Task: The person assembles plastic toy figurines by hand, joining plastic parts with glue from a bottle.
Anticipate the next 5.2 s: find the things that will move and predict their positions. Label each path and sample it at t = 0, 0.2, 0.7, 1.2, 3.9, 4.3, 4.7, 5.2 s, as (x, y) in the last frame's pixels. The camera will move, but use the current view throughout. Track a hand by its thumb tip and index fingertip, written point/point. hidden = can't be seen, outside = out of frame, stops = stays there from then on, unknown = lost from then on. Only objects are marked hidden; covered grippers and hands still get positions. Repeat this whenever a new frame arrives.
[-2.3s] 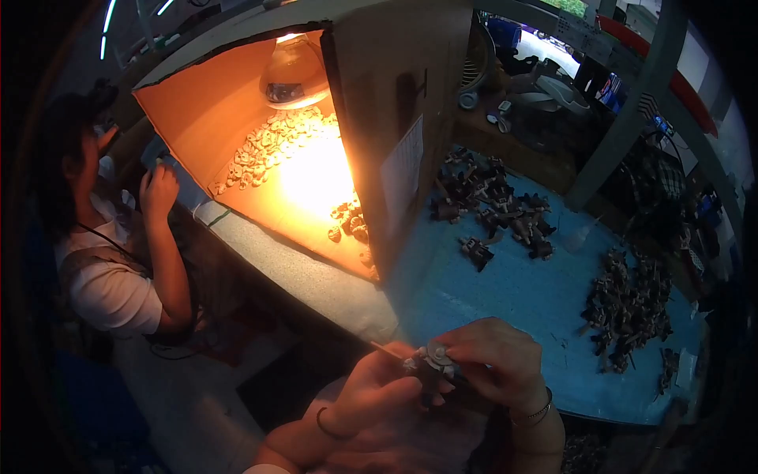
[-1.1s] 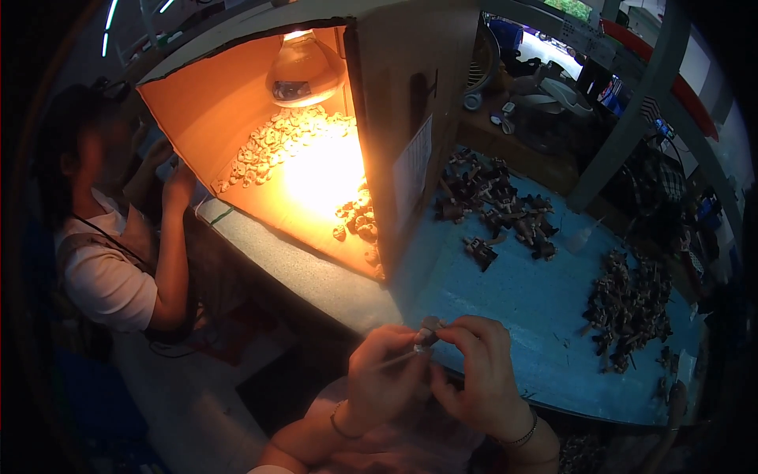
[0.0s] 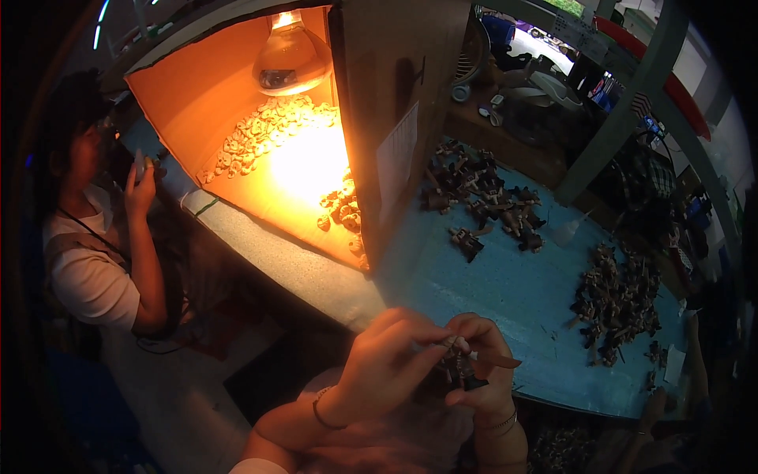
dark plastic toy figurine: (459, 364) (460, 364) (464, 356) (452, 365) (457, 362) (455, 358) (436, 360) (436, 360)
left hand: (435, 348)/(442, 331) (437, 357)/(445, 338) (457, 378)/(450, 324) (472, 396)/(456, 328) (463, 391)/(447, 330) (462, 390)/(445, 329) (456, 388)/(438, 327) (448, 392)/(432, 334)
right hand: (438, 405)/(461, 333) (440, 409)/(461, 332) (449, 394)/(466, 323) (447, 387)/(470, 320) (428, 381)/(467, 317) (427, 378)/(468, 317) unknown

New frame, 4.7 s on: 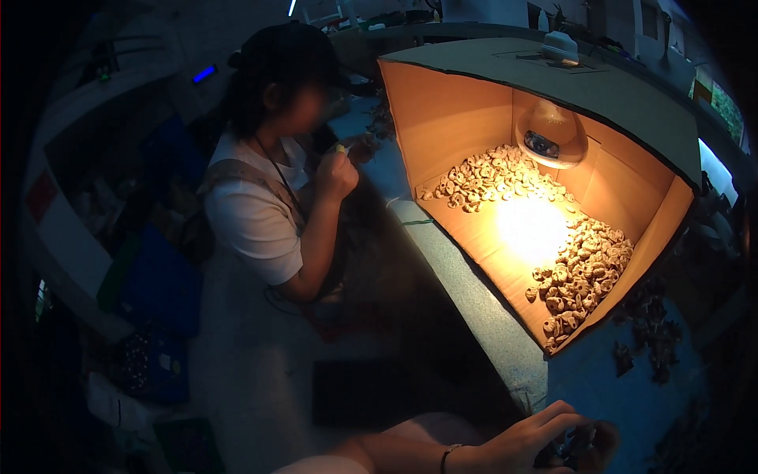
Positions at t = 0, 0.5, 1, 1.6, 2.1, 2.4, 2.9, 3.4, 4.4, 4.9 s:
dark plastic toy figurine: (571, 446) (568, 446) (564, 450) (574, 444) (571, 445) (602, 454) (669, 441) hidden hidden hidden
dark plastic toy figurine: (623, 358) (623, 358) (623, 358) (623, 358) (623, 358) (623, 358) (623, 358) (601, 377) (540, 391) (544, 413)
translucent glue bottle with long nozzle: hidden hidden hidden (691, 372) (691, 372) (691, 372) (691, 372) (685, 378) (650, 452) outside
left hand: (569, 473)/(588, 421) outside/(583, 424) outside/(579, 426) outside/(580, 414) (546, 463)/(570, 408) (554, 468)/(581, 427) (609, 382)/(613, 362) (593, 380)/(597, 365) (533, 402)/(535, 379) (528, 411)/(529, 404)

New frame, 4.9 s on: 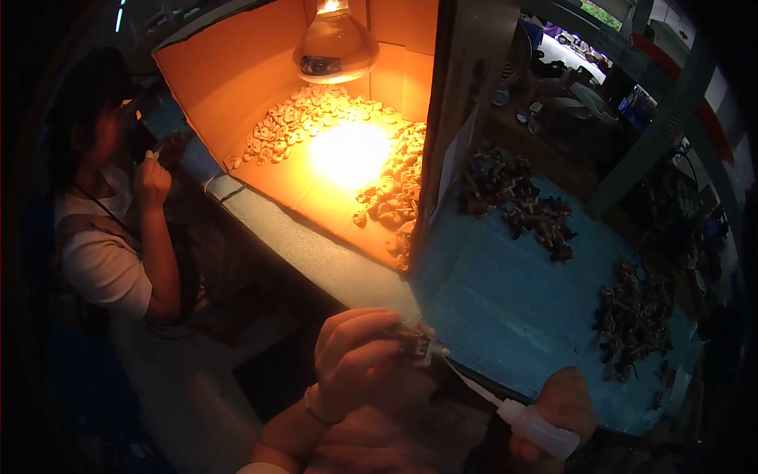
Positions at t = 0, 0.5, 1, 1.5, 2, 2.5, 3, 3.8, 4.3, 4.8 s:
left hand: (402, 346)/(390, 340) (402, 347)/(393, 343) (401, 348)/(392, 346) (400, 348)/(388, 343) (401, 351)/(384, 342) (407, 355)/(385, 341) (409, 361)/(384, 338) (407, 369)/(385, 342) stops
right hand: (515, 456)/(550, 407) (498, 447)/(518, 414) (496, 455)/(508, 411) (493, 468)/(520, 420) (495, 452)/(523, 417) (491, 449)/(514, 420) (497, 455)/(519, 423) (512, 457)/(543, 405) (510, 454)/(543, 402) (508, 459)/(539, 408)

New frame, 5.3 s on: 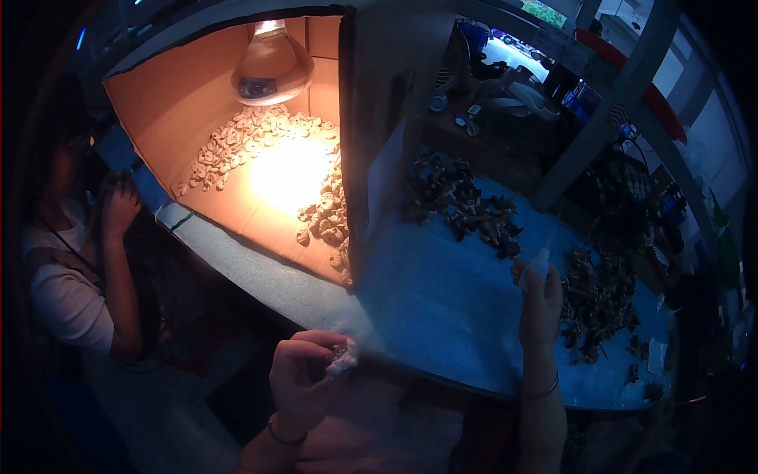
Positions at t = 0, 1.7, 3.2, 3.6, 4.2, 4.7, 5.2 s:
dark plastic toy figurine: (339, 357) (239, 350) (421, 385) (412, 372) (415, 358) (406, 351) (439, 355)
translucent glue bottle with long nozzle: (537, 268) hidden (549, 233) stops
small beige plastic part: hidden (276, 187) (433, 374) (419, 364) (419, 347) (412, 338) (440, 336)
left hand: (352, 368)/(326, 351) (251, 364)/(229, 346) (412, 407)/(411, 381) (410, 392)/(398, 365) (411, 371)/(400, 364) (402, 369)/(393, 356) (434, 400)/(415, 351)
right hand: (536, 266)/(535, 260) (277, 194)/(280, 196) (439, 381)/(443, 368) (442, 373)/(445, 358) (434, 370)/(440, 356) (423, 378)/(430, 348) (418, 381)/(447, 332)

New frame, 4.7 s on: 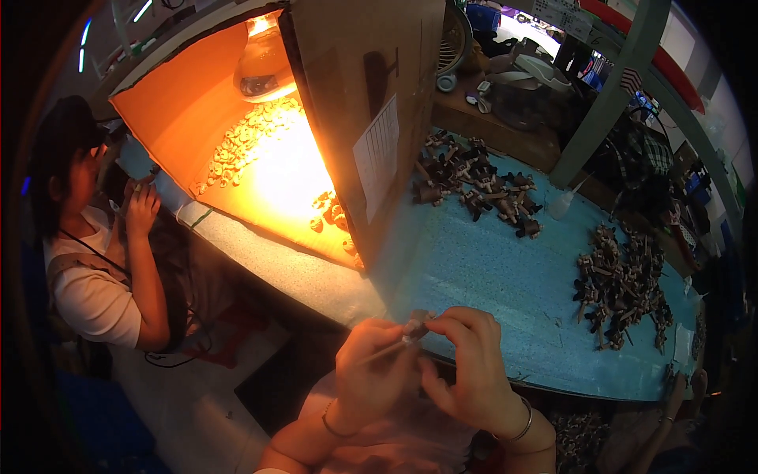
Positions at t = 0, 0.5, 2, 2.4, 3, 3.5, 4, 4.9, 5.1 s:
dark plastic toy figurine: (413, 331) (447, 335) (448, 346) (447, 342) (457, 354) (459, 349) (461, 355) (602, 245) (604, 242)
small beige plastic part: (419, 318) (448, 315) hidden hidden hidden hidden hidden hidden hidden
left hand: (411, 349)/(400, 336) (441, 383)/(420, 331) (467, 378)/(446, 319) (467, 378)/(444, 324) (458, 385)/(441, 324) (434, 381)/(413, 314) (438, 383)/(423, 324) (481, 218)/(480, 198) (467, 212)/(469, 203)
right hand: (431, 358)/(434, 327) (427, 362)/(456, 311) (441, 362)/(462, 309) (439, 361)/(462, 310) (446, 378)/(458, 317) (456, 376)/(455, 323) (470, 378)/(480, 326) (566, 242)/(580, 235) (574, 251)/(588, 245)

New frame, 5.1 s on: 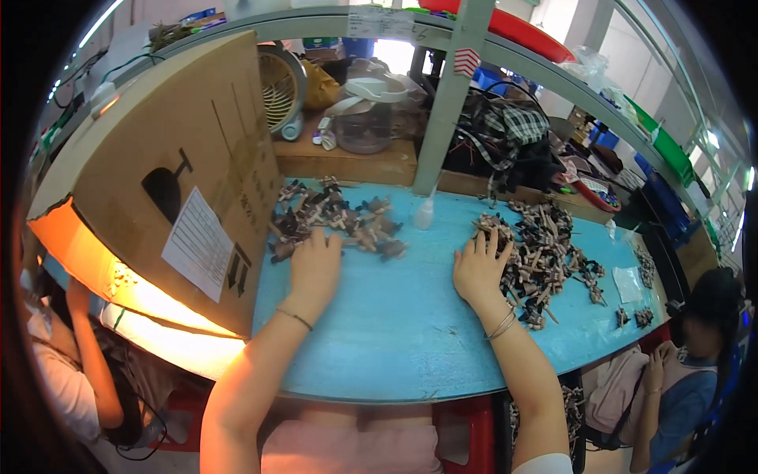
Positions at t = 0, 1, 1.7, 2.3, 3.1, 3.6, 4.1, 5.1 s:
dark plastic toy figurine: (317, 235) (313, 344) (318, 357) (310, 392) (308, 393) (304, 392) stops
translucent glue bottle with long nozzle: (424, 214) (427, 215) (416, 328) (413, 441) (401, 450) (403, 457) (408, 459) (406, 446)
left hand: (332, 253)/(330, 244) (307, 357)/(305, 335) (312, 368)/(307, 341) (305, 394)/(284, 393) (307, 394)/(283, 394) (306, 392)/(281, 393) (309, 400)/(282, 391) (314, 414)/(280, 396)
right hand: (459, 251)/(474, 240) (422, 222)/(436, 209) (433, 333)/(433, 318) (435, 466)/(459, 409) outside/(437, 426) outside/(444, 429) outside/(450, 428) outside/(452, 414)

